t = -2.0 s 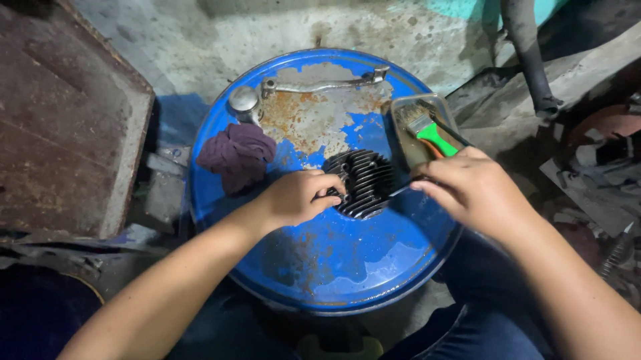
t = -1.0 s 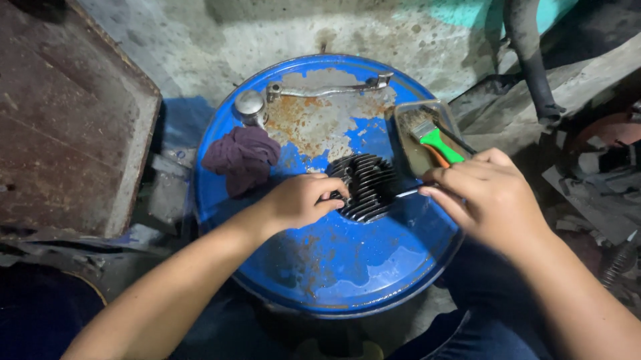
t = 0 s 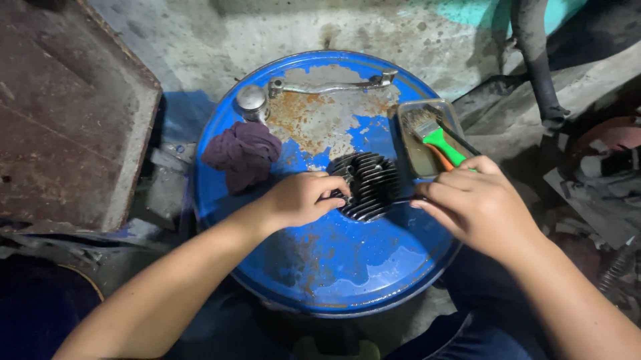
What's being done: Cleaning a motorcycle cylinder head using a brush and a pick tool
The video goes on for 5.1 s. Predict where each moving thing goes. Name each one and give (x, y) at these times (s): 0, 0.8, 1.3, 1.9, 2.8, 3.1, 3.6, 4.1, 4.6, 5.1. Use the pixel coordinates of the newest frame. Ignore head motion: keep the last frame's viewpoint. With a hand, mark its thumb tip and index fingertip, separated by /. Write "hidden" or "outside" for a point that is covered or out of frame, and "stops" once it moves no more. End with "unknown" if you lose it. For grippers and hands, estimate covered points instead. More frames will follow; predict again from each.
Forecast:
black finned cylinder head: (361, 186) (359, 186) (355, 187) (355, 188) (362, 197) (361, 199) (360, 199) (355, 195) (359, 202) (359, 204)
thin black toothbrush-style brush: (410, 201) (420, 187) (412, 191) (411, 187) (410, 181) (412, 180) (426, 188) (420, 186) (401, 190) (403, 189)
left hand: (342, 204)/(347, 196) (342, 206)/(347, 201) (346, 210)/(347, 206) (346, 213)/(348, 208) (378, 239)/(381, 212) (353, 201)/(354, 174) (351, 199)/(351, 181) (346, 205)/(327, 193) (348, 229)/(336, 211) (346, 234)/(343, 204)
right hand: (412, 207)/(418, 197) (428, 190)/(437, 180) (419, 189)/(421, 180) (421, 185)/(422, 173) (422, 176)/(418, 166) (426, 177)/(423, 166) (451, 170)/(452, 173) (439, 175)/(444, 178) (419, 168)/(414, 173) (425, 161)/(416, 173)

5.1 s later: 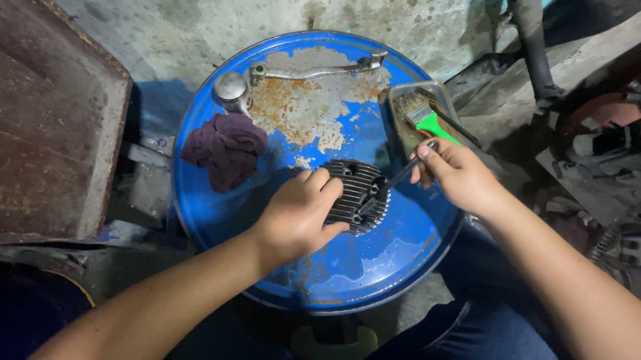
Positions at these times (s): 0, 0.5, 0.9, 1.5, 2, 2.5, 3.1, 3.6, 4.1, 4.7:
thin black toothbrush-style brush: (397, 178) (399, 179) (396, 178) (401, 179) (400, 181) (409, 171) (408, 191) (409, 198) (401, 197) (404, 192)
left hand: (340, 227)/(335, 197) (346, 226)/(356, 181) (345, 225)/(354, 183) (345, 225)/(353, 181) (346, 225)/(353, 181) (346, 229)/(357, 180) (346, 229)/(356, 179) (345, 229)/(356, 180) (346, 229)/(357, 179) (345, 225)/(351, 182)
right hand: (419, 148)/(410, 161) (421, 147)/(413, 159) (419, 148)/(412, 156) (425, 151)/(414, 159) (417, 159)/(409, 169) (435, 149)/(419, 159) (432, 193)/(417, 185) (425, 209)/(413, 200) (408, 194)/(408, 193) (411, 187)/(408, 187)

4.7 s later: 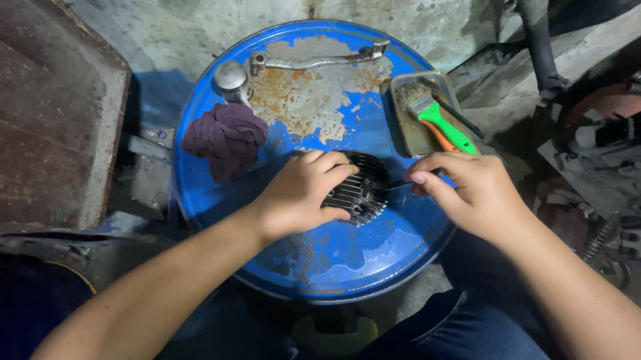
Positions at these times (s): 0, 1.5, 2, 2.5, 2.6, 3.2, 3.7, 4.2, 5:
right hand: (415, 177)/(412, 177) (411, 172)/(407, 181) (416, 163)/(410, 172) (420, 159)/(414, 169) (413, 163)/(409, 176) (411, 169)/(408, 177) (411, 173)/(407, 176) (421, 165)/(415, 169) (419, 169)/(414, 175)

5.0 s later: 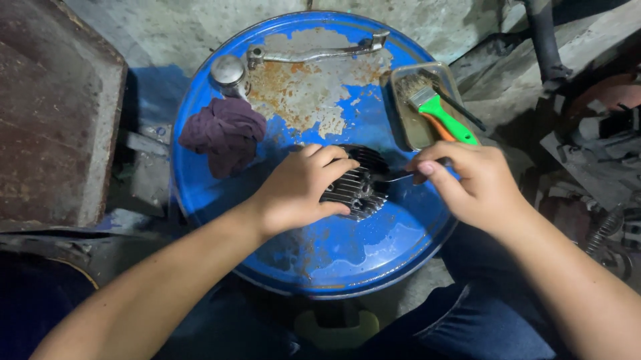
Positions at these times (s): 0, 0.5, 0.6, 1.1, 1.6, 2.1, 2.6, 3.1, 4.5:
thin black toothbrush-style brush: (409, 174) (404, 179) (407, 177) (404, 179) (412, 171) (406, 176) (426, 161) (422, 163) (420, 163)
left hand: (348, 212)/(354, 167) (347, 212)/(353, 167) (347, 211)/(353, 168) (347, 212)/(354, 168) (347, 212)/(353, 167) (347, 211)/(353, 168) (346, 214)/(357, 166) (340, 184)/(336, 174) (330, 172)/(327, 177)
right hand: (419, 163)/(414, 169) (407, 170)/(405, 175) (410, 170)/(410, 172) (410, 170)/(410, 173) (420, 163)/(417, 165) (409, 169)/(407, 169) (450, 150)/(440, 155) (443, 153)/(435, 154) (439, 156)/(431, 155)

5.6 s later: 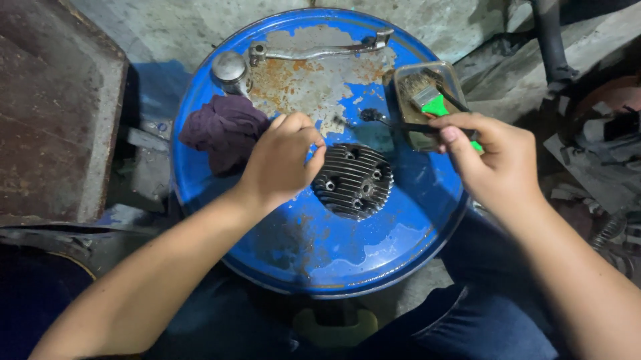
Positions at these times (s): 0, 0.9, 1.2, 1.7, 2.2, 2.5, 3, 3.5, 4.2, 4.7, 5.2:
thin black toothbrush-style brush: (416, 126) (428, 145) (429, 175) (407, 182) (414, 174) (416, 171) (413, 172) (409, 171) (415, 158) (414, 165) (408, 163)
left hand: (321, 147)/(318, 149) (314, 148)/(321, 116) (321, 141)/(320, 142) (338, 165)/(344, 148) (345, 205)/(360, 163) (343, 205)/(358, 164) (342, 202)/(354, 166) (343, 205)/(357, 162) (343, 200)/(354, 164) stops
right hand: (445, 128)/(438, 125) (457, 135)/(451, 140) (444, 161)/(441, 165) (414, 186)/(413, 178) (426, 174)/(425, 168) (429, 165)/(427, 165) (423, 164)/(419, 165) (421, 163)/(415, 172) (424, 144)/(421, 152) (415, 155)/(417, 156) (410, 155)/(412, 155)

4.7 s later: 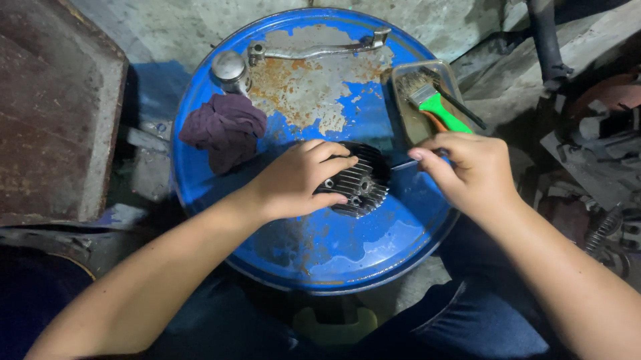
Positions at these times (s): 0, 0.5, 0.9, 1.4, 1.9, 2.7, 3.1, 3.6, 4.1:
thin black toothbrush-style brush: (413, 162) (407, 160) (415, 145) (403, 155) (409, 149) (410, 148) (413, 147) (415, 154) (421, 152)
right hand: (413, 152)/(416, 154) (409, 153)/(411, 153) (427, 122)/(420, 140) (410, 131)/(408, 141) (418, 127)/(417, 140) (419, 126)/(418, 140) (421, 126)/(421, 142) (422, 141)/(420, 150) (432, 136)/(430, 144)

